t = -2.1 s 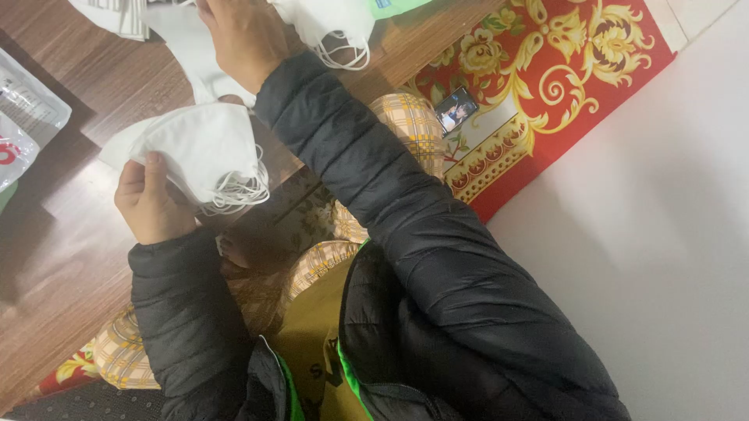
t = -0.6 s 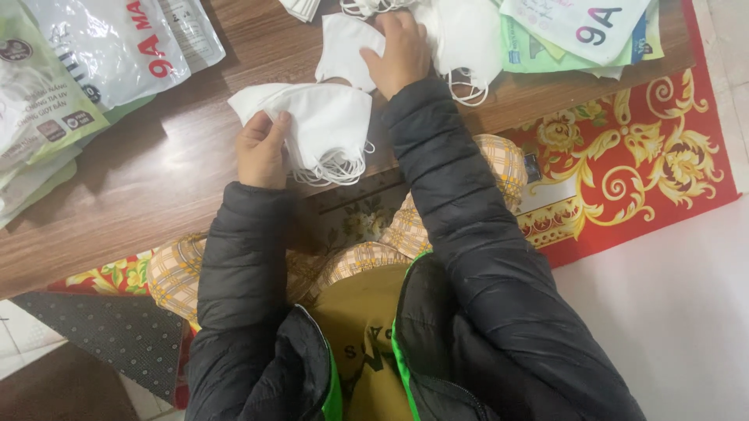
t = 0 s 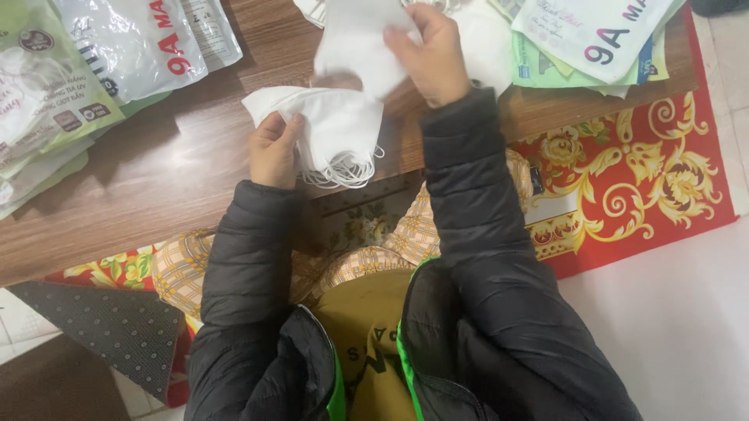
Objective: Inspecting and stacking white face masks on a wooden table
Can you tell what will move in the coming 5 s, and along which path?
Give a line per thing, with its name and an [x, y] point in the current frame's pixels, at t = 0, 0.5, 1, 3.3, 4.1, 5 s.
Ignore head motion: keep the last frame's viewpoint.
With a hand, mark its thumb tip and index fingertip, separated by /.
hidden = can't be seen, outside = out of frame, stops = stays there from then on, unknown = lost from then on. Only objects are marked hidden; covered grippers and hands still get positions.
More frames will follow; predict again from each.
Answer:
stack of white face masks: [334, 129] [333, 128] [275, 105] [388, 19] [398, 30] [398, 30]
stack of white face masks: hidden hidden hidden hidden [329, 118] [309, 103]
white face mask: [360, 41] [338, 119] hidden hidden hidden hidden
left hand: [299, 121]/[300, 110] [298, 120]/[301, 111] [234, 114]/[240, 80] [287, 109]/[288, 95] [284, 101]/[291, 94] [266, 98]/[272, 98]
right hand: [388, 40]/[388, 15] [358, 103]/[358, 99] [347, 63]/[350, 50] outside [332, 91]/[336, 89] [386, 37]/[393, 23]

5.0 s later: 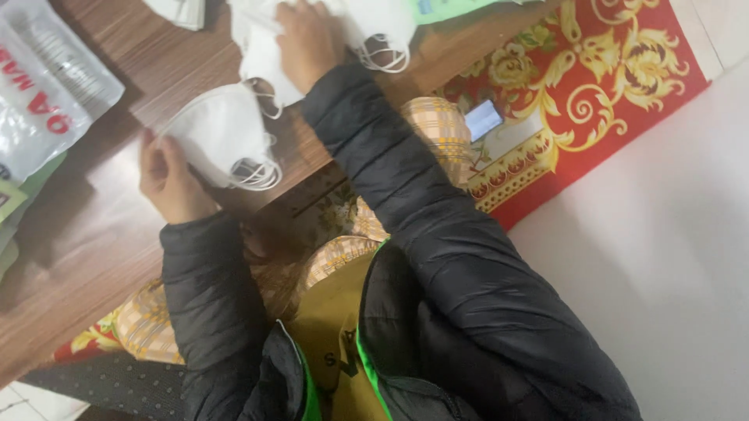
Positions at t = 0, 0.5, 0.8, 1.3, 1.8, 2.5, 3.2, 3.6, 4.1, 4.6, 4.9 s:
stack of white face masks: [219, 131] [176, 145] [228, 148] [250, 151] [230, 141] [232, 138] [234, 140] [233, 138] [222, 136] [224, 150] [225, 145]
white face mask: [272, 49] [238, 122] [236, 139] [249, 141] hidden hidden hidden hidden hidden hidden hidden
white face mask: hidden hidden hidden hidden [277, 18] [268, 27] [235, 133] hidden hidden hidden hidden
white face mask: hidden hidden hidden hidden hidden hidden hidden hidden [268, 24] [220, 77] [228, 134]
left hand: [169, 141]/[177, 138] [139, 149]/[150, 141] [172, 150]/[181, 142] [201, 145]/[200, 127] [178, 149]/[182, 135] [183, 141]/[184, 129] [183, 143]/[189, 130] [188, 144]/[185, 131] [172, 138]/[174, 133] stops
right hand: [281, 33]/[281, 16] [223, 86]/[219, 75] [223, 117]/[221, 105] [234, 123]/[236, 116] [272, 30]/[271, 14] [286, 0]/outside [242, 108]/[238, 99] [266, 54]/[274, 53] [285, 18]/outside [228, 41]/[228, 27] [226, 113]/[231, 106]

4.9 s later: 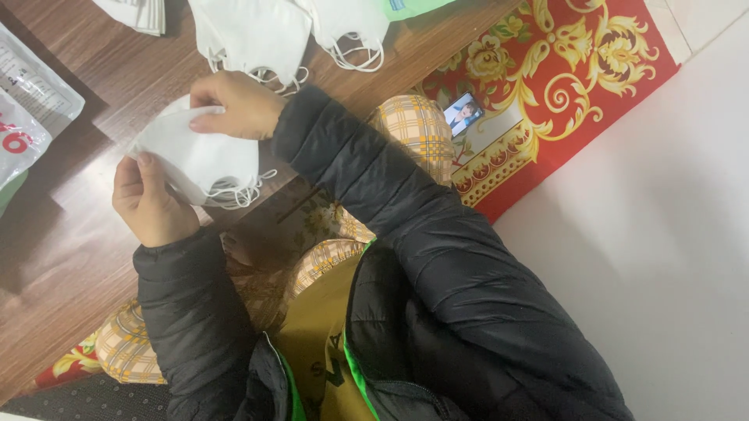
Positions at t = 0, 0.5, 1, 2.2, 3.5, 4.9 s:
stack of white face masks: [199, 158] [197, 159] [204, 148] [212, 148] [222, 155] [223, 141]
white face mask: hidden hidden [230, 27] [214, 43] [221, 148] hidden
left hand: [145, 158]/[148, 150] [161, 155]/[157, 142] [160, 155]/[159, 142] [167, 155]/[163, 141] [176, 155]/[187, 141] [180, 145]/[180, 136]
right hand: [198, 126]/[203, 118] [194, 133]/[200, 123] [237, 34]/outside [219, 9]/outside [207, 124]/[204, 115] [256, 34]/outside

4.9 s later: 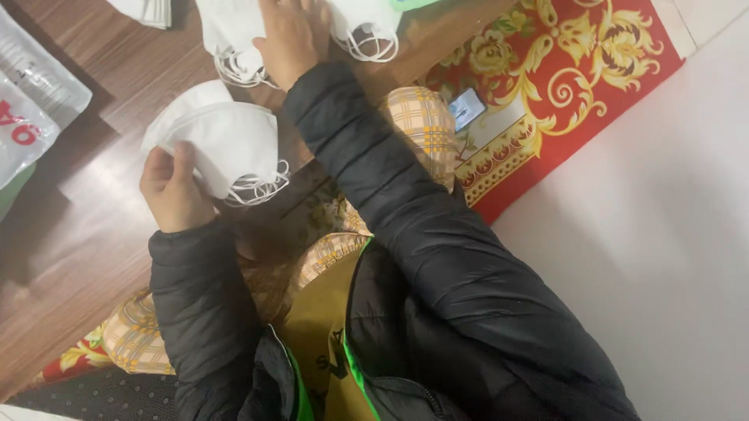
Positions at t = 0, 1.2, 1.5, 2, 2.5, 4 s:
stack of white face masks: [226, 143] [221, 150] [223, 152] [230, 142] [231, 141] [244, 154]
white face mask: [240, 26] [224, 142] [225, 145] hidden hidden hidden
white face mask: hidden hidden hidden [232, 18] [232, 19] [243, 146]
left hand: [183, 147]/[183, 138] [173, 152]/[182, 142] [182, 151]/[184, 141] [190, 152]/[186, 140] [191, 151]/[187, 139] [199, 153]/[202, 141]
right hand: [258, 35]/outside [214, 118]/[216, 107] [215, 120]/[215, 108] [242, 35]/outside [244, 38]/outside [239, 120]/[238, 116]

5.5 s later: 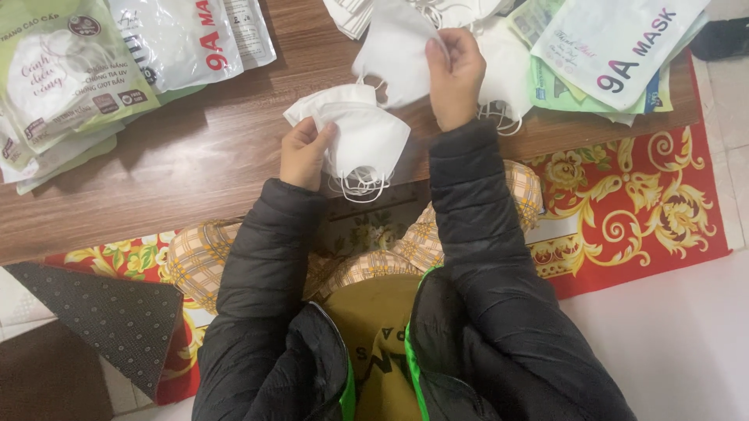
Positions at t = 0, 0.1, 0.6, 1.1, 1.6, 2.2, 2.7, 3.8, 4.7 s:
white face mask: [398, 50] [383, 77] [362, 126] [358, 132] hidden hidden hidden hidden hidden
right hand: [429, 47]/[434, 37] [410, 66]/[413, 49] [386, 106]/[384, 101] [372, 110]/[375, 103] [404, 75]/[431, 34] [417, 53]/[420, 43] [429, 45]/[431, 33] [412, 84]/[417, 78] [413, 85]/[419, 72]

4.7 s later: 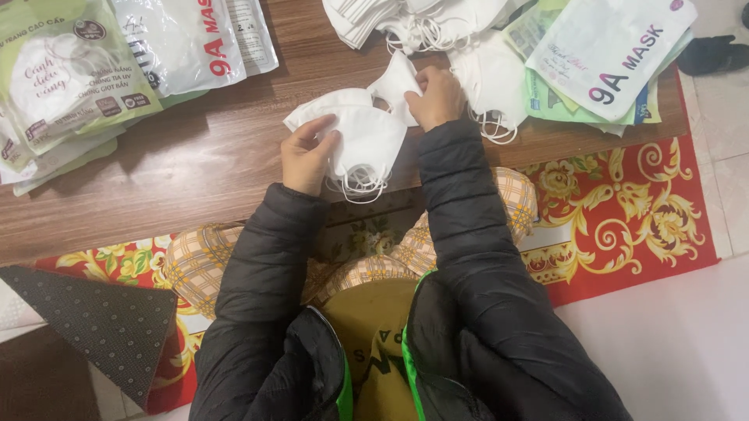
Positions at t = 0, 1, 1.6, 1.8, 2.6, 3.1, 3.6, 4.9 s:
stack of white face masks: [363, 140] [363, 142] [361, 143] [361, 145] [350, 138] [356, 136] [346, 137] [269, 102]
white face mask: [398, 87] [398, 86] [400, 78] [371, 127] hidden hidden hidden hidden
white face mask: hidden hidden hidden [402, 66] [397, 80] [411, 45] [352, 128] hidden
left hand: [336, 138]/[332, 119] [335, 139]/[335, 122] [335, 136]/[336, 122] [319, 121]/[336, 123] [315, 127]/[309, 121] [319, 123]/[323, 115] [301, 119]/[308, 109] [217, 101]/[218, 87]
right hand: [413, 94]/[419, 82] [419, 75]/[417, 69] [419, 63]/[431, 53] [381, 105]/[384, 95] [406, 90]/[427, 67] [425, 55]/[433, 45] [360, 107]/[362, 100] [349, 114]/[362, 73]

